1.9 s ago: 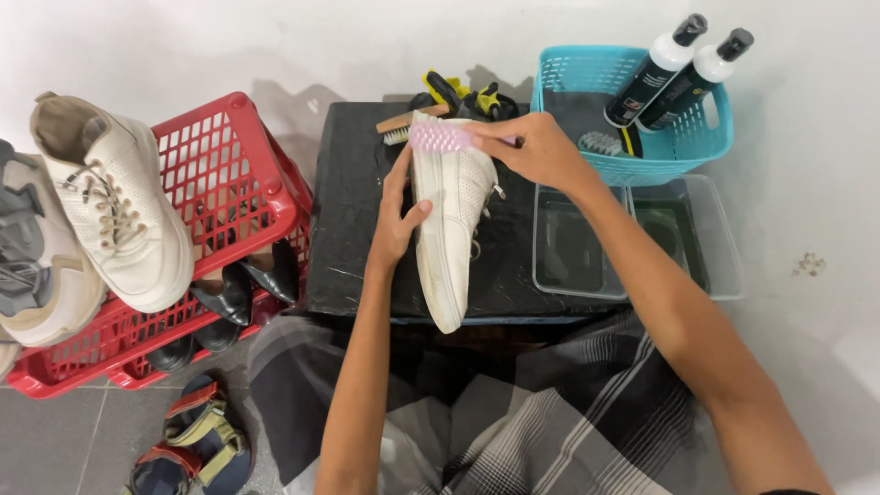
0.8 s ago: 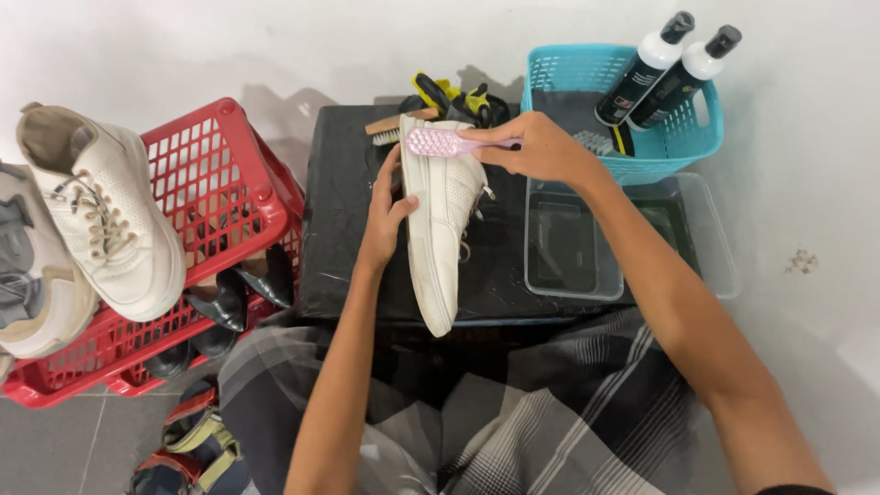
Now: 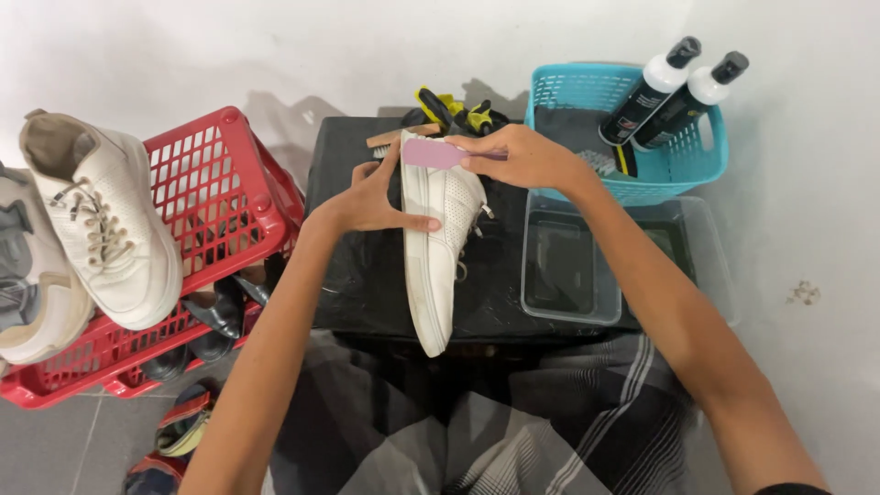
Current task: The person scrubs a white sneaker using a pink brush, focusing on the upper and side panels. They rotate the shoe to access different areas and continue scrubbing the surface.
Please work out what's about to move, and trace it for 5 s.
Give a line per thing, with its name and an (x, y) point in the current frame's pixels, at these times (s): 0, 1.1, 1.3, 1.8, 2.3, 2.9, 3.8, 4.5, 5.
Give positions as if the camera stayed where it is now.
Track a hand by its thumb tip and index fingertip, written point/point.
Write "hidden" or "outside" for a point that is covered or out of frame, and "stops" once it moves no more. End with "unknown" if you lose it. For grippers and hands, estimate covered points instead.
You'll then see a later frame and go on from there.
pink brush: (444, 154) (439, 149) (429, 174) (431, 174) (436, 171) (441, 175) (444, 185) stops
left hand: (438, 230)/(395, 142) (441, 224)/(396, 156) (439, 222)/(395, 159) (434, 219)/(396, 164) (436, 225)/(397, 167) (434, 228)/(397, 175) (374, 176)/(356, 136) (396, 160)/(367, 150) (399, 133)/(387, 118)
right hand: (461, 164)/(444, 142) (457, 159)/(446, 144) (445, 184)/(435, 164) (449, 185)/(434, 170) (453, 186)/(442, 167) (459, 188)/(448, 170) (461, 186)/(451, 173) stops

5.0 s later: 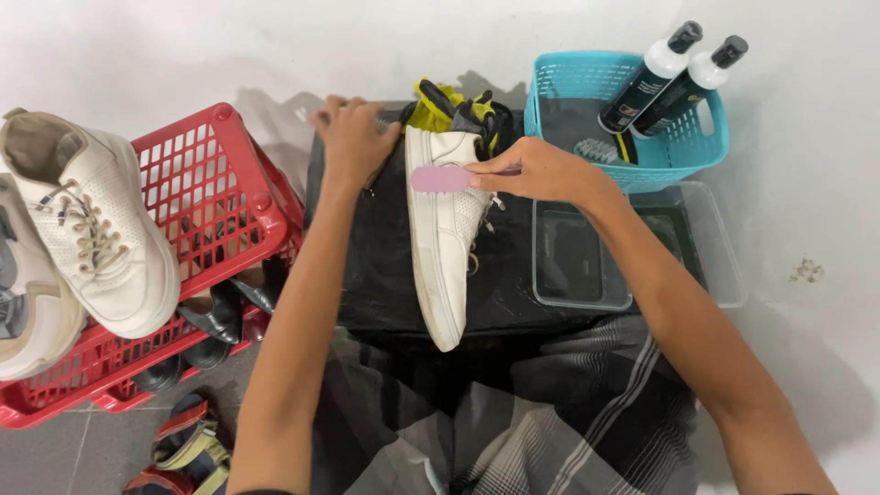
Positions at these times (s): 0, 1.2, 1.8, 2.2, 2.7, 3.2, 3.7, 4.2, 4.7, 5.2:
pink brush: (454, 179) (469, 164) (456, 157) (447, 174) (450, 178) (452, 178) (449, 172) (451, 162) (454, 163) (459, 162)
left hand: (397, 129)/(384, 113) (398, 148)/(403, 131) (446, 231)/(407, 142) (455, 222)/(408, 153) (457, 228)/(407, 174) (458, 224)/(405, 179) (456, 225)/(405, 180) (458, 225)/(403, 175) (455, 236)/(402, 179) (455, 245)/(403, 177)
right hand: (470, 183)/(460, 168) (493, 169)/(476, 156) (472, 162)/(466, 149) (464, 182)/(455, 163) (470, 189)/(462, 173) (476, 188)/(462, 169) (470, 187)/(460, 169) (472, 169)/(460, 152) (476, 176)/(465, 159) (481, 171)/(472, 160)

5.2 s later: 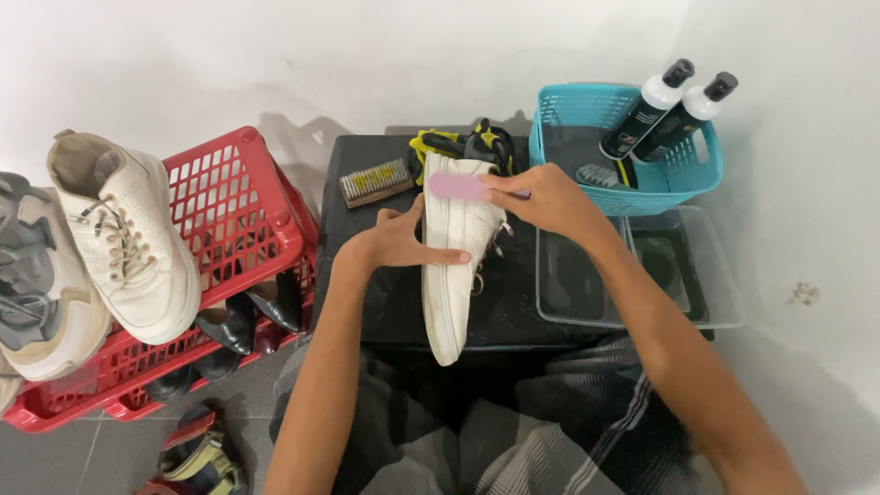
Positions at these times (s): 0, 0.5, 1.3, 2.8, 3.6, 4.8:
pink brush: (469, 187) (463, 184) (457, 171) stops
right hand: (490, 195)/(482, 185) (483, 196)/(476, 184) (479, 184)/(469, 168) stops

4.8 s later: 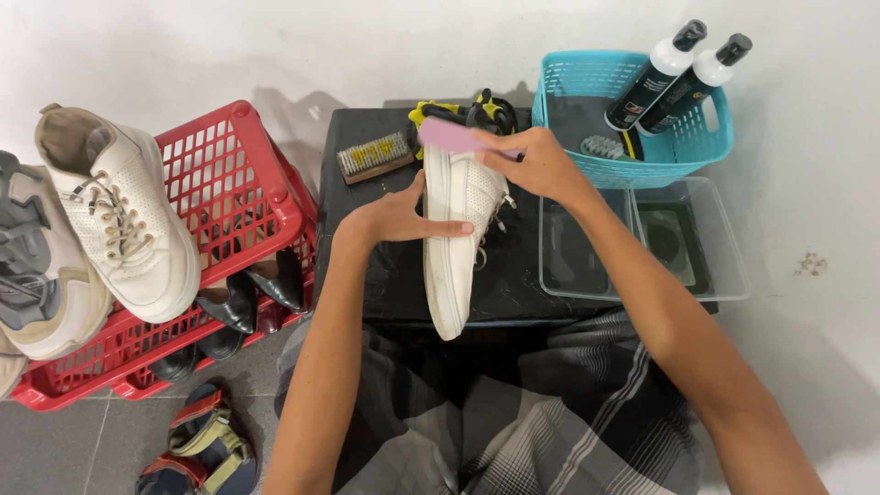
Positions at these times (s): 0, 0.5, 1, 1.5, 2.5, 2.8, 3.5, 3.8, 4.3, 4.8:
pink brush: (461, 139) (453, 148) (459, 157) (470, 135) (453, 138) (453, 140) (453, 150) (454, 149) (456, 160) (460, 162)
left hand: (472, 235)/(421, 173) (475, 233)/(423, 170) (480, 229)/(419, 176) (480, 218)/(419, 176) (479, 211)/(419, 174) stops
right hand: (480, 155)/(468, 134) (475, 165)/(467, 143) (482, 173)/(471, 149) (484, 158)/(475, 134) (470, 159)/(459, 132) (477, 145)/(467, 124) (476, 163)/(468, 142) (477, 164)/(469, 144) (476, 171)/(467, 154) (478, 174)/(471, 152)

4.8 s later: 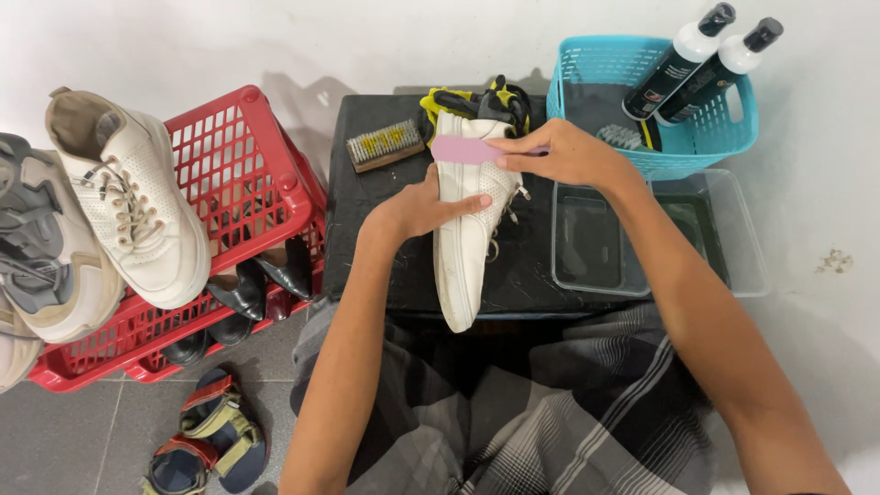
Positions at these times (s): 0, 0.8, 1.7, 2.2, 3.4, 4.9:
pink brush: (474, 151) (474, 142) (478, 135) (482, 133) (478, 143) (480, 131)
right hand: (493, 164)/(486, 141) (494, 152)/(487, 133) (504, 146)/(491, 127) (504, 150)/(498, 127) (493, 162)/(488, 133) (501, 153)/(494, 127)

